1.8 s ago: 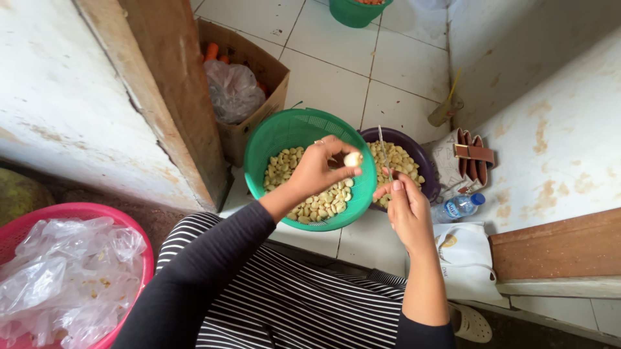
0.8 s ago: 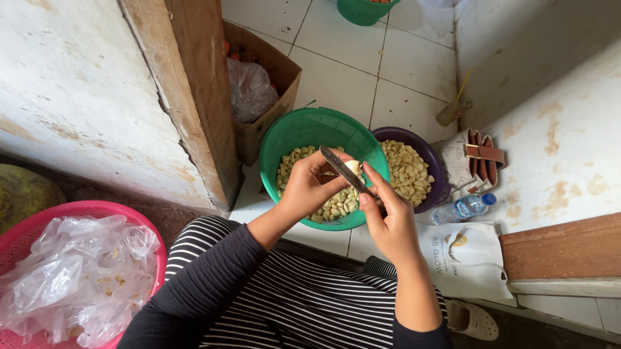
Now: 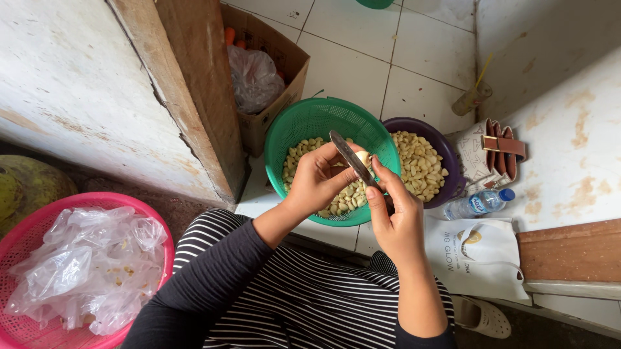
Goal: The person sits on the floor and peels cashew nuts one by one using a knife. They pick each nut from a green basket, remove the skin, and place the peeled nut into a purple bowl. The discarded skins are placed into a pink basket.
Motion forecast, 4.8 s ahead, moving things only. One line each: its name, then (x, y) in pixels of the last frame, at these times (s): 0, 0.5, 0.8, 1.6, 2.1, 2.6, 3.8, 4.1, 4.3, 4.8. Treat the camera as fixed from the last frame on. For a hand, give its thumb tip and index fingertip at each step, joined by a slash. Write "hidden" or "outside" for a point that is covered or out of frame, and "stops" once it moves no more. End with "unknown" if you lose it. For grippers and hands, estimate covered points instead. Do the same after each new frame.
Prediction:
small knife with brown handle: (367, 176) (368, 171) (369, 169) (375, 181) (408, 185) (408, 176) (390, 180) stops
plump pale cashew nut: (362, 159) (359, 162) (361, 162) (374, 177) (390, 185) (381, 165) stops
left hand: (360, 171)/(363, 154) (361, 175)/(363, 158) (362, 173)/(365, 156) (366, 180)/(381, 167) (382, 191)/(399, 176) (376, 167)/(382, 162) (383, 174)/(387, 160) (385, 178)/(388, 160) stops
right hand: (369, 188)/(374, 160) (369, 183)/(373, 166) (370, 178)/(376, 164) (378, 189)/(383, 172) (414, 187)/(411, 182) (416, 186)/(406, 178) (396, 191)/(397, 166) (392, 193)/(395, 165) stops

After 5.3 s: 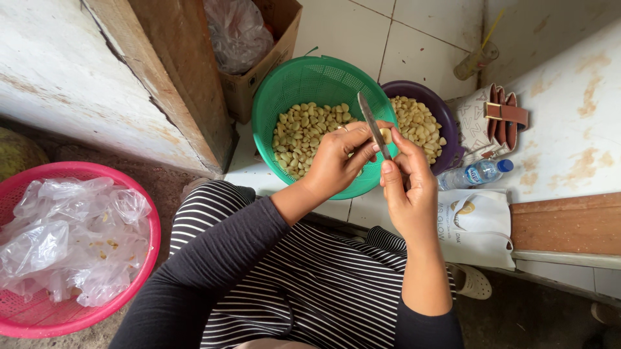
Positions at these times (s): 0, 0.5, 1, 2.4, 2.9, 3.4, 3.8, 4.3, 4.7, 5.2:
small knife with brown handle: (385, 153) (379, 145) (392, 146) (387, 141) (385, 148) (393, 153) (379, 157) (352, 153) (347, 134) (338, 121)
plump pale cashew nut: (383, 137) (375, 134) (374, 136) (375, 142) (376, 142) (369, 139) (352, 124) (327, 123) (182, 112) outside
left hand: (379, 145)/(390, 127) (371, 143)/(379, 125) (374, 147)/(382, 128) (374, 153)/(379, 135) (370, 154)/(375, 138) (367, 147)/(371, 133) (349, 125)/(362, 121) (328, 123)/(342, 116) (183, 118)/(193, 105) outside
right hand: (384, 162)/(393, 131) (381, 156)/(383, 130) (397, 150)/(394, 125) (384, 150)/(391, 122) (373, 149)/(382, 122) (396, 142)/(386, 117) (363, 152)/(365, 131) (332, 161)/(336, 125) (330, 145)/(333, 117) (320, 131)/(322, 105)

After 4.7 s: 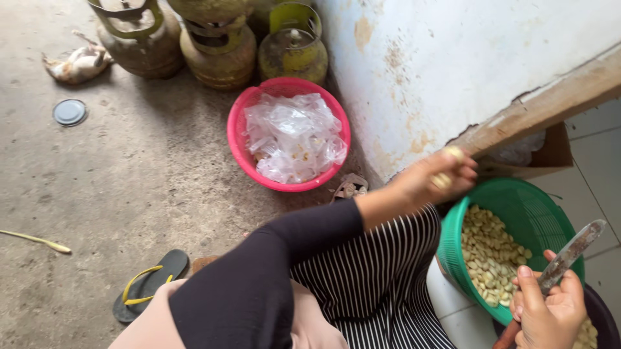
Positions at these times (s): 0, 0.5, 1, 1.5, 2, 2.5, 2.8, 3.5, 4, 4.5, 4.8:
small knife with brown handle: (545, 282) (544, 266) (532, 293) (557, 339) outside outside outside outside outside (589, 348) (592, 340)
plump pale cashew nut: (453, 154) (335, 70) (507, 202) (544, 315) outside hidden hidden hidden hidden hidden hidden
small pale cashew nut: hidden hidden hidden hidden hidden hidden hidden hidden (522, 267) (586, 288) (580, 286)
left hand: (452, 158)/(463, 157) (335, 67)/(343, 62) (503, 206)/(510, 196) (537, 315)/(546, 303) (535, 270)/(533, 265) (521, 269)/(507, 259) (508, 252)/(503, 248) (484, 260)/(493, 260) (526, 272)/(530, 270) (586, 293)/(593, 289) (575, 289)/(589, 289)
right hand: (523, 273)/(544, 259) (523, 256)/(541, 244) (510, 279)/(524, 268) (544, 316)/(542, 313) outside outside outside outside outside (573, 326)/(586, 324) (573, 316)/(584, 313)

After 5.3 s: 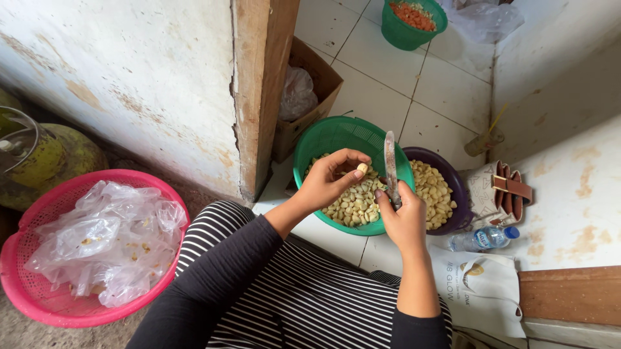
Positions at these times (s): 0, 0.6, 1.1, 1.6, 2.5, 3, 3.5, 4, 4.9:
small knife with brown handle: (395, 197) (393, 196) (396, 190) (382, 194) (382, 188) (383, 183) (398, 199) (470, 221) (413, 189)
small pale cashew nut: (362, 169) (361, 168) (367, 175) (375, 178) (376, 180) (378, 185) (388, 190) (473, 204) hidden
left hand: (361, 174)/(367, 162) (363, 171)/(364, 165) (367, 179)/(371, 172) (371, 180)/(376, 173) (374, 182)/(378, 178) (376, 186)/(376, 181) (385, 191)/(389, 186) (406, 207)/(406, 202) (375, 173)/(393, 179)
right hand: (378, 192)/(383, 187) (376, 192)/(382, 181) (401, 191)/(388, 181) (380, 198)/(384, 176) (381, 194)/(382, 183) (385, 189)/(387, 192) (405, 194)/(402, 203) (481, 209)/(471, 212) (399, 187)/(393, 184)

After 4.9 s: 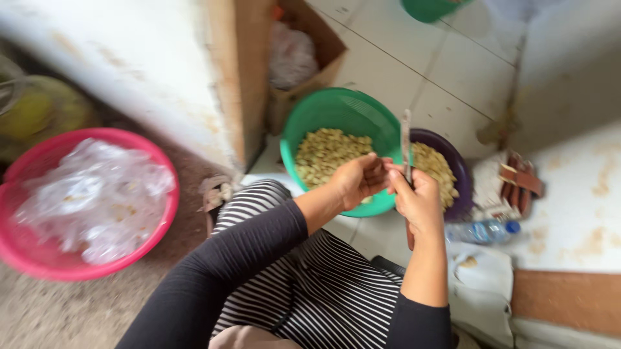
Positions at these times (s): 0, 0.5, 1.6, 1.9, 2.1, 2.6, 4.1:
small knife with brown handle: (408, 176) (333, 152) (354, 146) (399, 166) (408, 169) (404, 178) (394, 178)
left hand: (371, 155)/(390, 163) (202, 160)/(214, 156) (222, 112)/(228, 107) (325, 119)/(327, 126) (350, 133)/(346, 148) (342, 170)/(346, 169) (385, 178)/(386, 163)
right hand: (392, 173)/(387, 169) (310, 154)/(318, 156) (333, 148)/(340, 147) (378, 160)/(383, 159) (392, 172)/(398, 171) (395, 185)/(399, 181) (401, 186)/(391, 170)

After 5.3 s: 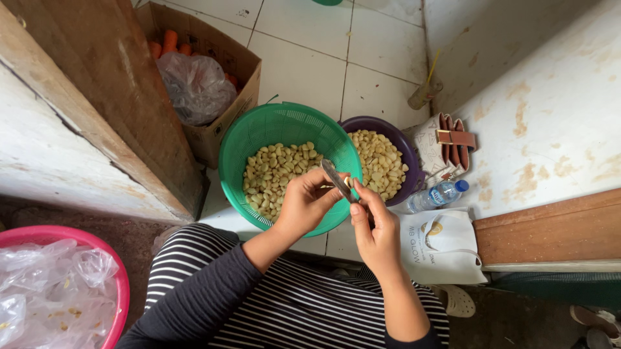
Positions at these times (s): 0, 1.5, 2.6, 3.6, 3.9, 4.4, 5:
small knife with brown handle: (350, 197) (373, 207) (371, 204) (366, 203) (369, 209) (371, 217) (400, 215)
small pale cashew nut: (347, 181) (361, 195) (361, 196) (359, 198) (361, 200) (363, 200) (370, 203)
left hand: (344, 192)/(347, 179) (358, 203)/(358, 192) (358, 202)/(358, 192) (355, 205)/(355, 196) (358, 206)/(359, 198) (360, 205)/(365, 198) (365, 208)/(365, 202)
right hand: (353, 206)/(355, 183) (379, 204)/(369, 191) (374, 204)/(370, 187) (368, 204)/(362, 189) (365, 204)/(356, 201) (370, 198)/(358, 203) (389, 205)/(388, 193)

